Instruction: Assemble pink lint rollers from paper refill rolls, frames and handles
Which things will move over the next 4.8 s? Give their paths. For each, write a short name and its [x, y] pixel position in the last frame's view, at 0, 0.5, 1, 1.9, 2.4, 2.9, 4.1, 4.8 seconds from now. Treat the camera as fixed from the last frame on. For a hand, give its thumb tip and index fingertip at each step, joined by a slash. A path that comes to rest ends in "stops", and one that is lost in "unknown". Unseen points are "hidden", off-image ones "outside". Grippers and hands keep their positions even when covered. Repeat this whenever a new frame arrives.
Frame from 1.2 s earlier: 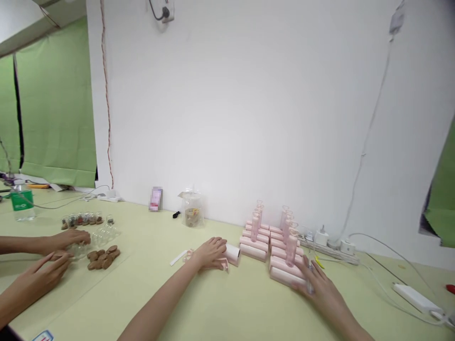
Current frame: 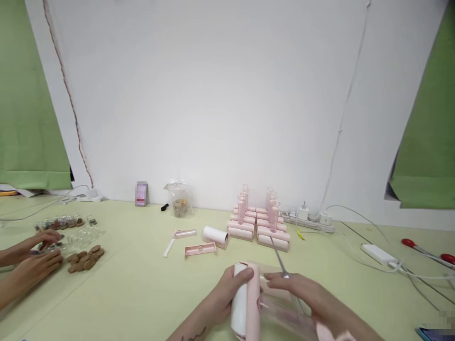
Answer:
clear-handled screwdriver: [285, 274] [298, 321] [290, 317] [286, 313] [289, 318] [314, 290] [321, 283] [307, 266]
white paper refill roll: [240, 303] [246, 315] [248, 318] [241, 280] [245, 280] [256, 258] [266, 247] [273, 283]
pink roller frame: [253, 303] [260, 321] [264, 321] [270, 312] stops
clear tube handle: [288, 317] [281, 326] [277, 328] outside stops
pink hanging loop cap: [333, 334] hidden hidden hidden hidden hidden outside outside
translucent pink roller cover: [268, 287] [269, 280] [269, 280] [269, 280] [269, 280] [269, 280] [266, 286] [273, 297]
left hand: [246, 263]/[253, 271] [267, 300]/[262, 292] [264, 306]/[263, 292] [248, 287]/[243, 280] [251, 289]/[246, 280] [258, 271]/[255, 260] [278, 260]/[270, 238] [286, 297]/[281, 269]
right hand: [287, 304]/[276, 290] [294, 331]/outside [283, 322]/outside [279, 311]/outside [279, 315]/outside [302, 277]/[311, 309] [282, 283]/[276, 276] [292, 258]/[287, 263]

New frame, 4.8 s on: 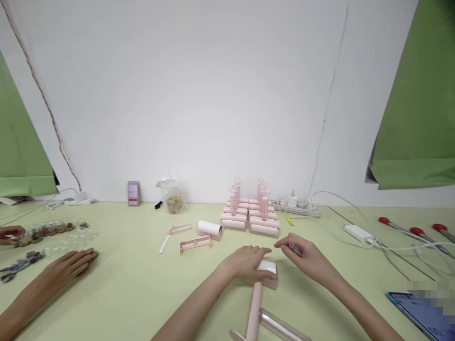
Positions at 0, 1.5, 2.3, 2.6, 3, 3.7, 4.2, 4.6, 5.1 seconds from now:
clear-handled screwdriver: [294, 249] hidden hidden hidden hidden hidden [312, 292] [306, 293] [296, 294]
white paper refill roll in clear cover: [210, 229] [210, 229] [210, 229] [210, 229] [206, 234] [198, 231] stops
pink roller frame: [196, 243] [221, 224] [338, 249] [355, 261] stops
clear tube handle: [182, 228] [179, 226] [319, 237] [322, 246] [329, 263] stops
pink hanging loop cap: [172, 229] [168, 223] [251, 237] [297, 246] stops
white paper refill roll: [264, 267] [199, 263] [199, 263] [199, 263] [194, 260] [192, 239] stops
pink roller frame: [255, 311] [255, 311] [255, 311] [255, 311] [255, 311] [255, 311] [259, 276] [242, 267] [231, 262]
clear tube handle: [283, 328] [283, 328] [283, 328] [283, 328] [283, 328] [283, 328] [273, 290] [265, 290] [251, 291]
pink hanging loop cap: outside outside outside outside outside outside [285, 307] [266, 285] [246, 261]
translucent pink roller cover: [264, 279] [198, 272] [198, 272] [198, 272] [193, 270] [191, 249] stops
left hand: [276, 279]/[272, 254] [178, 229]/[177, 226] [328, 244]/[318, 244] [280, 260]/[273, 232] [197, 268]/[195, 254] [200, 249]/[199, 226] [265, 274]/[263, 284] [247, 283]/[245, 290] [256, 269]/[259, 277]
right hand: [281, 244]/[276, 248] [225, 222]/[226, 224] [334, 255]/[335, 254] [302, 248]/[295, 246] [209, 230]/[207, 224] [244, 268]/[250, 268] [270, 297]/[263, 284] unknown

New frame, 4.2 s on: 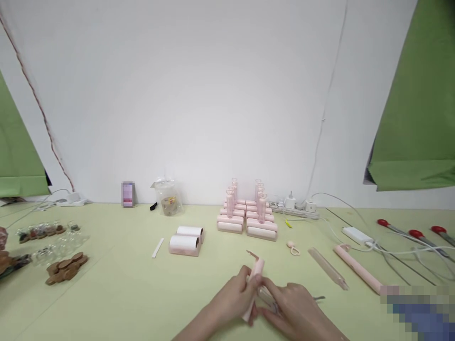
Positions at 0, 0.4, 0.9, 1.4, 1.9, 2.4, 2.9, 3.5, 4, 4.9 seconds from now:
clear-handled screwdriver: [309, 300] [303, 302] [293, 304] [287, 289] [283, 277] [305, 266] [322, 292] hidden hidden [301, 270]
pink roller frame: [253, 287] [235, 277] [224, 271] [224, 271] [224, 271] [224, 271] [260, 273] [315, 265] [310, 261] [310, 261]
clear tube handle: [269, 299] [260, 301] [244, 303] [266, 335] [255, 318] [255, 300] [265, 285] [319, 274] [325, 252] [325, 252]
pink hanging loop cap: [281, 318] [261, 293] [241, 266] [264, 277] [288, 288] [351, 273] stops
white paper refill roll: [262, 232] [262, 232] [262, 232] [262, 232] [262, 232] [262, 232] [262, 232] [262, 232] [243, 272] [236, 304]
pink roller frame: [262, 225] [262, 225] [262, 225] [262, 225] [262, 225] [262, 225] [262, 225] [262, 225] [241, 260] [249, 307]
clear tube handle: [262, 211] [262, 211] [262, 211] [262, 211] [262, 211] [262, 211] [262, 211] [262, 211] [243, 243] [275, 313]
pink hanging loop cap: [262, 197] [262, 197] [262, 197] [262, 197] [262, 197] [262, 197] [262, 197] [262, 197] [243, 227] [305, 325]
translucent pink roller cover: [262, 236] [262, 236] [262, 236] [262, 236] [262, 236] [262, 236] [262, 236] [262, 236] [241, 278] [229, 258]
left hand: [260, 281]/[259, 291] [242, 290]/[240, 297] [252, 276]/[255, 285] outside outside/[255, 323] [254, 320]/[258, 287] [258, 285]/[261, 268] [323, 289]/[304, 246] [238, 279]/[221, 241] [251, 295]/[246, 275]

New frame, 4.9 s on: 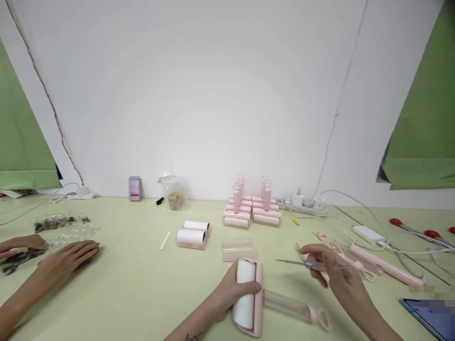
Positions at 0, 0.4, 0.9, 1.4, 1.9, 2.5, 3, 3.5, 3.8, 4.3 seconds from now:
clear-handled screwdriver: [313, 265] [294, 288] [298, 285] [294, 289] [290, 292] [275, 278] [272, 209] [265, 212] [261, 212] [256, 214]
white paper refill roll: [245, 296] [248, 300] [246, 300] [245, 291] [239, 262] [235, 256] [229, 226] [240, 226] [244, 225] [233, 221]
pink roller frame: [258, 298] [261, 307] [260, 307] [259, 304] [264, 301] stops
clear tube handle: [286, 305] [288, 313] [287, 323] [285, 319] [283, 315] stops
pink hanging loop cap: [319, 318] [319, 325] [319, 337] hidden hidden hidden hidden hidden hidden hidden
left hand: [261, 288]/[255, 268] [262, 296]/[259, 272] [262, 299]/[261, 272] [259, 286]/[255, 269] [249, 269]/[238, 257] [240, 263]/[234, 254] [234, 233]/[229, 224] [245, 233]/[240, 220] [252, 231]/[245, 220] [240, 227]/[232, 215]
right hand: [311, 253]/[296, 254] [283, 282]/[276, 286] [288, 278]/[290, 285] unknown

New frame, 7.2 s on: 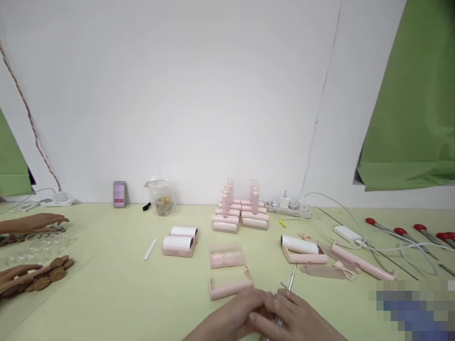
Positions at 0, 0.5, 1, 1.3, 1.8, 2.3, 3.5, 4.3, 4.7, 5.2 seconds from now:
clear-handled screwdriver: [288, 292] [298, 284] [307, 279] [311, 275] [291, 286] [285, 302] [296, 297] hidden hidden hidden
white paper refill roll: [299, 245] [299, 245] [299, 245] [299, 245] [299, 245] [299, 245] [299, 245] [291, 238] [240, 274] [201, 286]
pink roller frame: [232, 288] [232, 288] [232, 288] [232, 288] [232, 288] [264, 333] hidden [315, 294] stops
clear tube handle: hidden [266, 330] [268, 332] [258, 282] [234, 279] [260, 307] hidden [308, 278] stops
pink hanging loop cap: hidden hidden [285, 330] [289, 275] [351, 292] stops
translucent pink roller cover: [227, 256] [227, 256] [227, 256] [227, 256] [227, 256] [227, 256] [216, 286] [245, 285] [246, 293] [197, 301]
left hand: [272, 294]/[279, 314] [275, 299]/[277, 319] outside [263, 305]/[264, 282] [237, 281]/[241, 275] [260, 323]/[262, 299] [216, 299]/[219, 267] [237, 298]/[227, 264] [240, 303]/[226, 266] [189, 301]/[196, 277]

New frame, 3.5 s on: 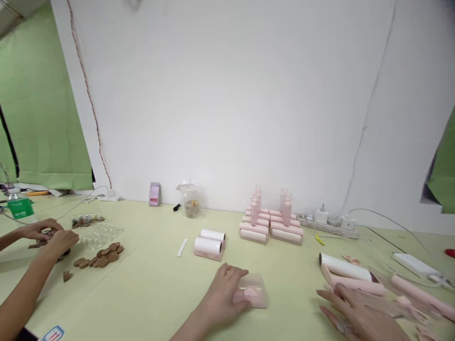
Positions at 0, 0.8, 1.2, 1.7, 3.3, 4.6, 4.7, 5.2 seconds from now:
clear-handled screwdriver: [343, 325] hidden hidden hidden hidden [306, 329] [307, 334] [326, 321]
white paper refill roll: [345, 268] [334, 257] [275, 284] [234, 288] [199, 257] stops
translucent pink roller cover: [250, 291] [280, 297] [282, 305] [232, 302] [199, 266] stops
white paper refill roll: [253, 236] [253, 236] [253, 236] [253, 236] [262, 312] [264, 321] [265, 320] [256, 282]
pink roller frame with clear handle: [254, 227] [254, 227] [254, 227] [254, 227] [279, 317] [283, 333] [284, 334] [294, 337]
left hand: [249, 305]/[250, 273] [270, 309]/[259, 272] [275, 314]/[258, 273] [223, 300]/[227, 278] [269, 274]/[277, 282] [288, 309]/[278, 290] [289, 308]/[277, 288] [269, 286]/[260, 275]
right hand: [327, 311]/[317, 301] [338, 258]/[328, 248] [286, 293]/[263, 272] [263, 237]/[261, 232] unknown

